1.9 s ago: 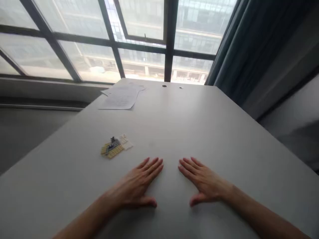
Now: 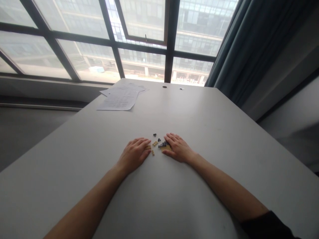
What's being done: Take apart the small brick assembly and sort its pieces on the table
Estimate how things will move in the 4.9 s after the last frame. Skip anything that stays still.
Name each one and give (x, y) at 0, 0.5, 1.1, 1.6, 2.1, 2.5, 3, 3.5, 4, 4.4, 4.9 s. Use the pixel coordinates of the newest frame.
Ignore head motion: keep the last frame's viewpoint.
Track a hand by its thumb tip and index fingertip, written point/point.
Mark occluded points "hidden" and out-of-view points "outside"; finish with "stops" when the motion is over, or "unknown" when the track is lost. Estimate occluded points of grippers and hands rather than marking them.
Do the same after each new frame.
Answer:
tan rectangular plate: hidden hidden (156, 153) (156, 153) (156, 155) (160, 159) (162, 160) (164, 160) stops
short gray strip: (161, 146) (165, 143) (165, 143) (165, 143) (168, 143) (169, 158) stops
long wide tan plate: (166, 149) hidden hidden hidden hidden (178, 143) stops
left hand: (150, 150)/(152, 142) (149, 147)/(150, 144) (156, 156)/(157, 149) (155, 155)/(157, 154) (156, 158)/(154, 156) (160, 163)/(156, 161) (163, 164)/(159, 162) (162, 163)/(162, 162) stops
right hand: (163, 152)/(164, 137) (168, 153)/(167, 141) (169, 163)/(167, 150) (170, 147)/(166, 140) (171, 145)/(169, 146) (168, 162)/(167, 156) (167, 163)/(165, 156) (169, 163)/(166, 155) (167, 166)/(169, 163) (169, 164)/(169, 161) (169, 164)/(170, 162)

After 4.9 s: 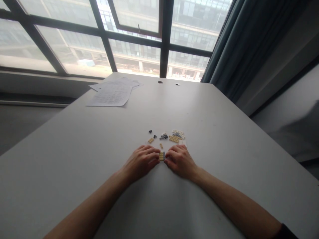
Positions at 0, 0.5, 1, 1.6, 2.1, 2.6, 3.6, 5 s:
small tan plate: (151, 140) (151, 140) hidden hidden hidden (151, 144) (152, 151) hidden
left hand: (159, 160)/(159, 161) (158, 160)/(158, 160) (152, 151)/(154, 144) (152, 152)/(155, 147) (152, 152)/(154, 147) (151, 149)/(152, 141) (153, 152)/(149, 153) (136, 156)/(144, 151)
right hand: (165, 161)/(166, 159) (165, 161)/(166, 159) (166, 159)/(166, 151) (162, 161)/(162, 153) (171, 149)/(169, 144) (166, 147)/(162, 144) (174, 152)/(171, 150) (145, 158)/(145, 153)

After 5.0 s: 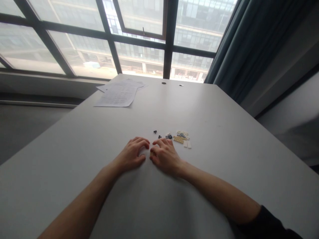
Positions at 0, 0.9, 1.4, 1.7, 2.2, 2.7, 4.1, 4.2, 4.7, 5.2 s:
tan rectangular plate: hidden (166, 156) (170, 156) (178, 157) stops
short gray strip: hidden (169, 156) (173, 155) (180, 157) stops
small tan plate: hidden (154, 154) (161, 155) (169, 156) stops
short tan strip: hidden (154, 157) (161, 158) (170, 159) stops
long wide tan plate: (178, 139) (178, 139) (178, 139) (178, 139) (178, 139) (178, 139) (161, 146) (162, 144) (154, 155) (156, 157)
left hand: (141, 155)/(149, 150) (153, 157)/(154, 153) (160, 156)/(160, 155) (169, 158)/(168, 156) (170, 159)/(170, 156) (171, 158)/(170, 152) (162, 151)/(160, 139) (162, 150)/(159, 139) (154, 160)/(156, 149) (155, 163)/(157, 152)
right hand: (150, 157)/(150, 152) (168, 161)/(168, 151) (171, 160)/(171, 153) (179, 161)/(178, 154) (180, 162)/(179, 153) (182, 152)/(181, 144) (165, 150)/(168, 150) (164, 149)/(168, 149) (181, 139)/(181, 135) (180, 138)/(179, 140)

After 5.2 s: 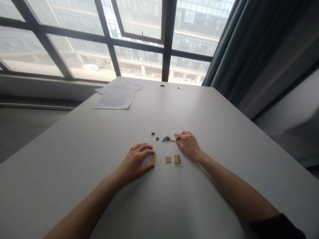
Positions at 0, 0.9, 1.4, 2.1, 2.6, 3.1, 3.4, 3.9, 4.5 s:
long tan strip: (173, 141) (167, 141) (155, 156) (156, 158) (156, 157) (157, 154) (156, 156) (151, 152) (152, 151)
left hand: (153, 165)/(155, 154) (153, 165)/(155, 154) (153, 163)/(154, 153) (153, 163)/(155, 153) (153, 164)/(154, 154) (154, 163)/(154, 153) (152, 164)/(154, 153) (151, 150)/(155, 154) (154, 152)/(152, 157)
right hand: (178, 140)/(177, 142) (168, 143)/(167, 145) (160, 158)/(155, 153) (158, 154)/(157, 154) (157, 157)/(158, 153) (156, 162)/(157, 148) (157, 159)/(158, 150) (151, 158)/(152, 144) (153, 158)/(153, 147)

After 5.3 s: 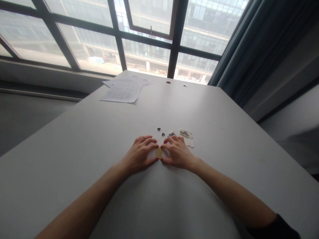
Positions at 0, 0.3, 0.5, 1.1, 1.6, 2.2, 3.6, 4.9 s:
long tan strip: (184, 135) (184, 135) (184, 135) (184, 134) (183, 134) (178, 135) (163, 154) (163, 154)
right hand: (161, 159)/(162, 150) (162, 159)/(161, 150) (161, 159)/(161, 150) (164, 154)/(163, 140) (185, 136)/(184, 136) (180, 135)/(179, 136) (162, 161)/(165, 150) (194, 135)/(192, 133)

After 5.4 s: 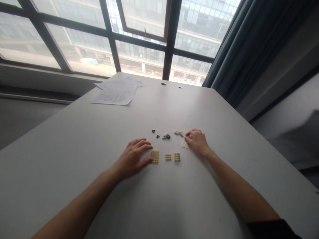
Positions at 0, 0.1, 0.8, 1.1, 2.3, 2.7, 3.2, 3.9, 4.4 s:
thin white strip: hidden hidden (180, 134) (179, 135) (195, 154) (196, 154) (196, 153) (196, 153) (191, 158)
gray studded strip: hidden hidden hidden hidden (194, 142) (193, 141) (189, 162) (188, 166) (190, 158)
left hand: (152, 159)/(153, 149) (152, 159)/(153, 149) (151, 159)/(153, 149) (151, 159)/(153, 149) (155, 158)/(156, 152) (158, 161)/(159, 156) (164, 170)/(167, 167) (183, 195)/(186, 174) (194, 191)/(193, 169)
right hand: (186, 137)/(186, 137) (186, 137)/(186, 136) (181, 136)/(182, 134) (182, 137)/(180, 135) (196, 154)/(196, 154) (196, 143)/(195, 140) (194, 160)/(190, 161) (201, 156)/(195, 155) (194, 161)/(191, 158)

